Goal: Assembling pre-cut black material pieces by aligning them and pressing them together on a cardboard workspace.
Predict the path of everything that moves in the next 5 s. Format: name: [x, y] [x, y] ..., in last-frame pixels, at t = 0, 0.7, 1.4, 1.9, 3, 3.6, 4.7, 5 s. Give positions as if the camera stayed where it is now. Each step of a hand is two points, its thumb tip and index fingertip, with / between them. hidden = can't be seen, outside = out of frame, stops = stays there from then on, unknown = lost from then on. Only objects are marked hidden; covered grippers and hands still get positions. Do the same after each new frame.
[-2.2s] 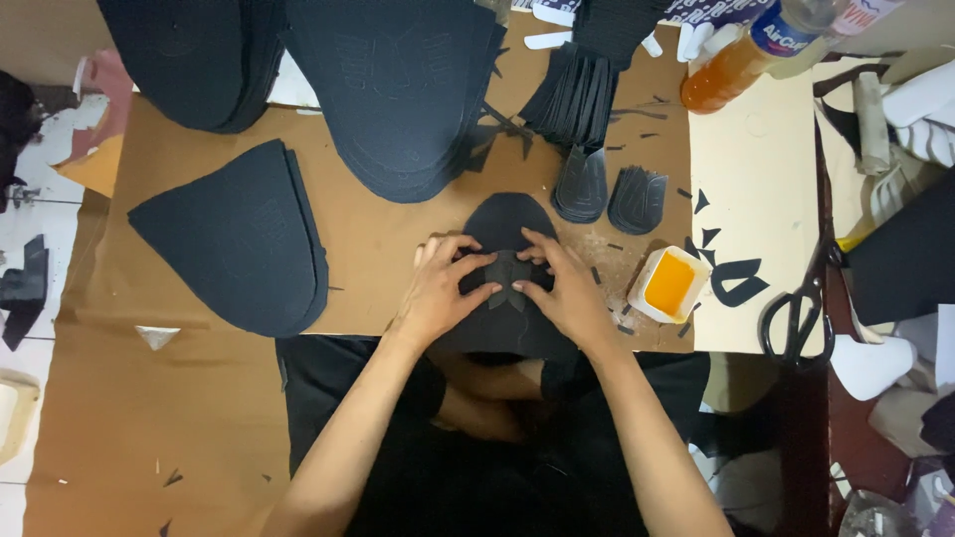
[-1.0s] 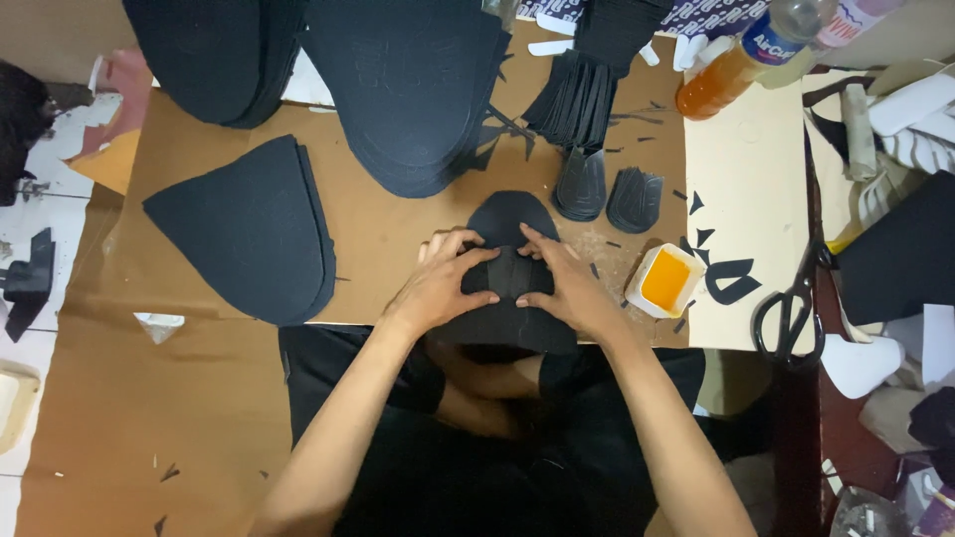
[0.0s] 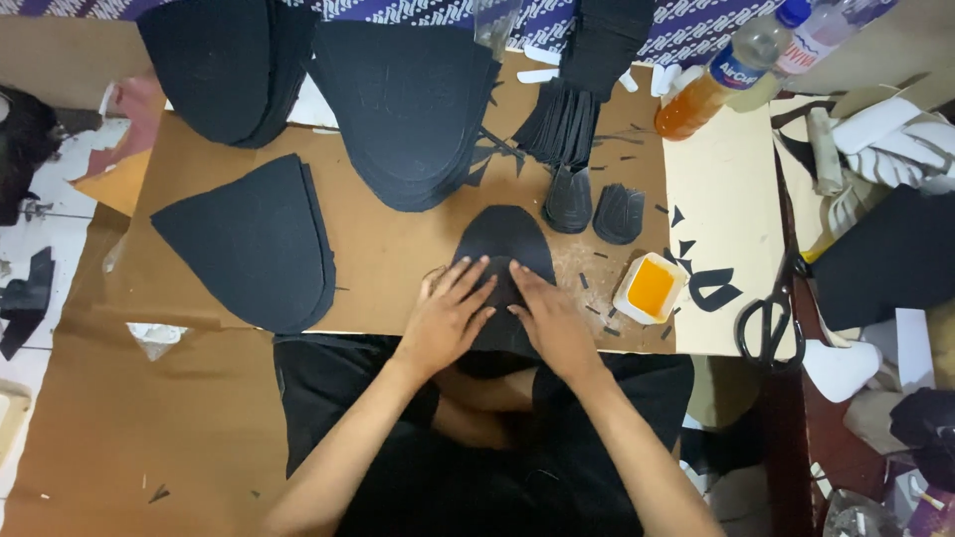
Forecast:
left hand: [494, 310]/[498, 278] [491, 320]/[495, 294] [489, 295]/[498, 260] [486, 306]/[493, 266] [482, 327]/[491, 303] [492, 317]/[491, 298] [492, 315]/[505, 292] [490, 314]/[507, 294]
right hand: [513, 308]/[513, 261] [512, 325]/[529, 273] [517, 289]/[519, 235] [538, 307]/[551, 254] [523, 322]/[550, 269] [518, 322]/[554, 271] [517, 309]/[527, 271] [519, 310]/[517, 272]

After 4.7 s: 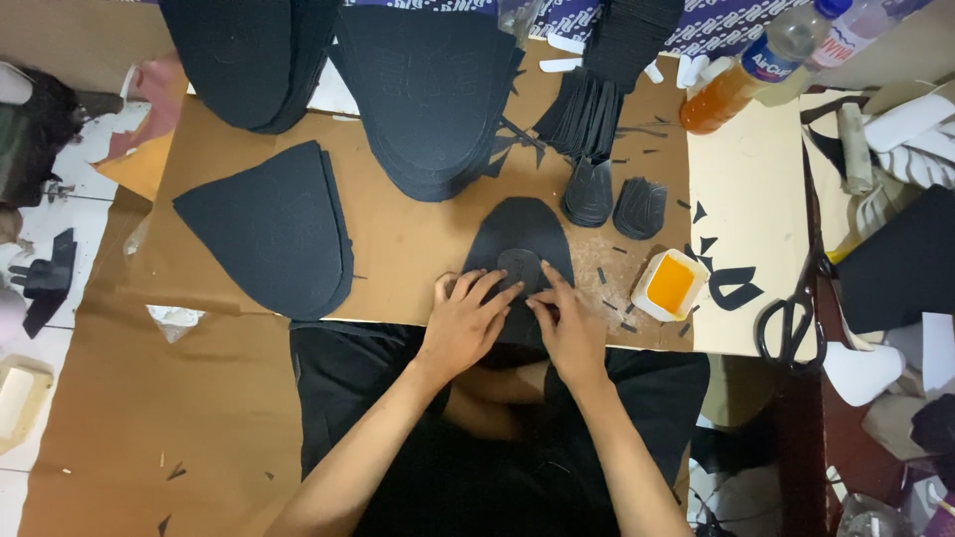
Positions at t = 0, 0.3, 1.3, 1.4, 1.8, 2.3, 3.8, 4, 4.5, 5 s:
left hand: [507, 307]/[520, 285] [505, 307]/[522, 287] [501, 312]/[526, 299] [499, 312]/[526, 299] [501, 310]/[517, 290] [504, 310]/[514, 289] [505, 297]/[517, 276] [523, 295]/[528, 275] [509, 280]/[531, 242] [503, 275]/[509, 250]
right hand: [532, 302]/[543, 263] [533, 303]/[533, 264] [553, 301]/[553, 260] [551, 300]/[553, 263] [554, 292]/[562, 249] [531, 295]/[552, 244] [545, 317]/[549, 272] [556, 319]/[569, 274] [548, 317]/[552, 269] [540, 287]/[540, 238]

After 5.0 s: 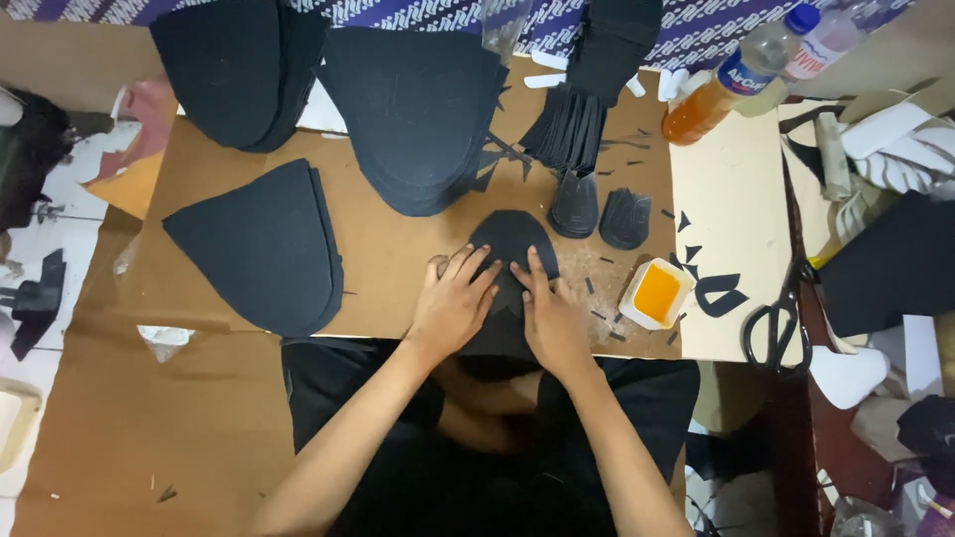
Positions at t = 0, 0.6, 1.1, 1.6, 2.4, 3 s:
large black rounded panel: [507, 279] [510, 280] [506, 276] [504, 281] [504, 295] [476, 396]
left hand: [496, 286]/[501, 261] [502, 300]/[501, 261] [499, 294]/[503, 265] [498, 298]/[500, 278] [479, 295]/[440, 262] [428, 346]/[449, 343]
right hand: [532, 297]/[531, 248] [520, 299]/[537, 242] [514, 293]/[521, 244] [524, 304]/[535, 259] [538, 318]/[595, 280] [517, 357]/[561, 310]

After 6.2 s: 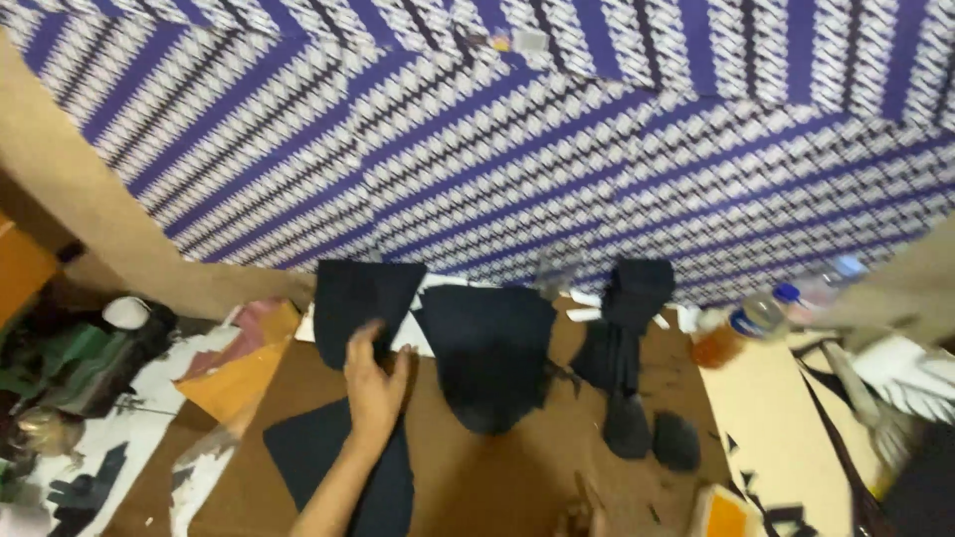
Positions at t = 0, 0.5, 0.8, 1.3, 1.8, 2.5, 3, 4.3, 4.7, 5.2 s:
large black rounded panel: [486, 351] [486, 351] [486, 351] [506, 336] [519, 347] [564, 498] [540, 405] [479, 322] stops
small black U-shaped piece: hidden hidden hidden hidden hidden hidden hidden hidden [596, 486] [572, 500]
left hand: [411, 351]/[385, 332] [530, 520]/[527, 504] [532, 476]/[528, 483] [514, 407]/[507, 352] [509, 432]/[534, 387] outside/[493, 498] [534, 431]/[516, 417] [703, 416]/[703, 413] [574, 493]/[568, 484] [565, 507]/[541, 490]
right hand: [586, 489]/[582, 479] outside/[577, 512] outside/[633, 516] [633, 533]/[656, 501] outside/[658, 500] [619, 505]/[675, 452] [665, 495]/[732, 445] outside/[649, 514] outside/[698, 529] [701, 520]/[726, 513]

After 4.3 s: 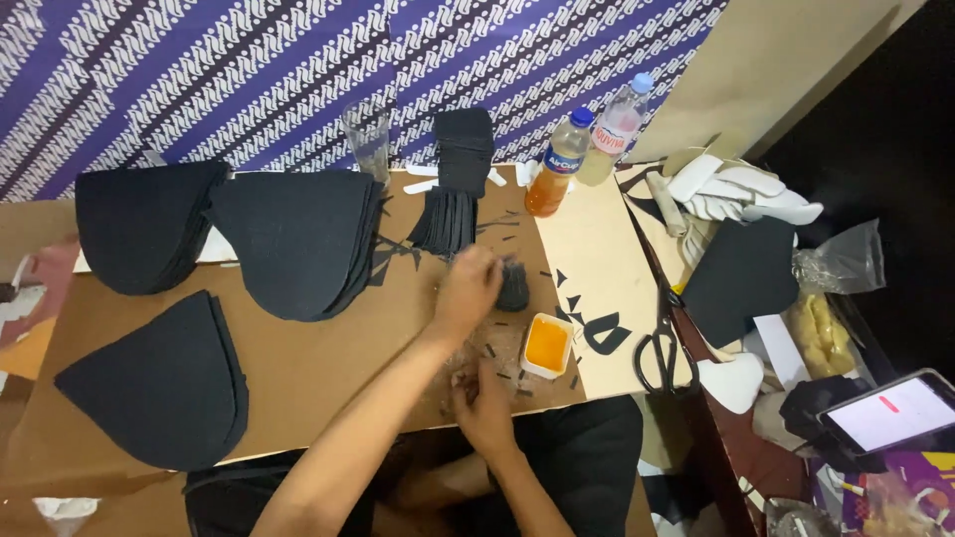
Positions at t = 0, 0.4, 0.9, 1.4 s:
small black U-shaped piece: hidden [426, 356] [396, 373] [401, 378]
left hand: [492, 267]/[493, 265] [405, 368]/[402, 362] [389, 381]/[366, 374] [383, 382]/[378, 389]
right hand: [457, 388]/[462, 364] [480, 404]/[489, 361] [501, 354]/[531, 345] [510, 366]/[527, 369]

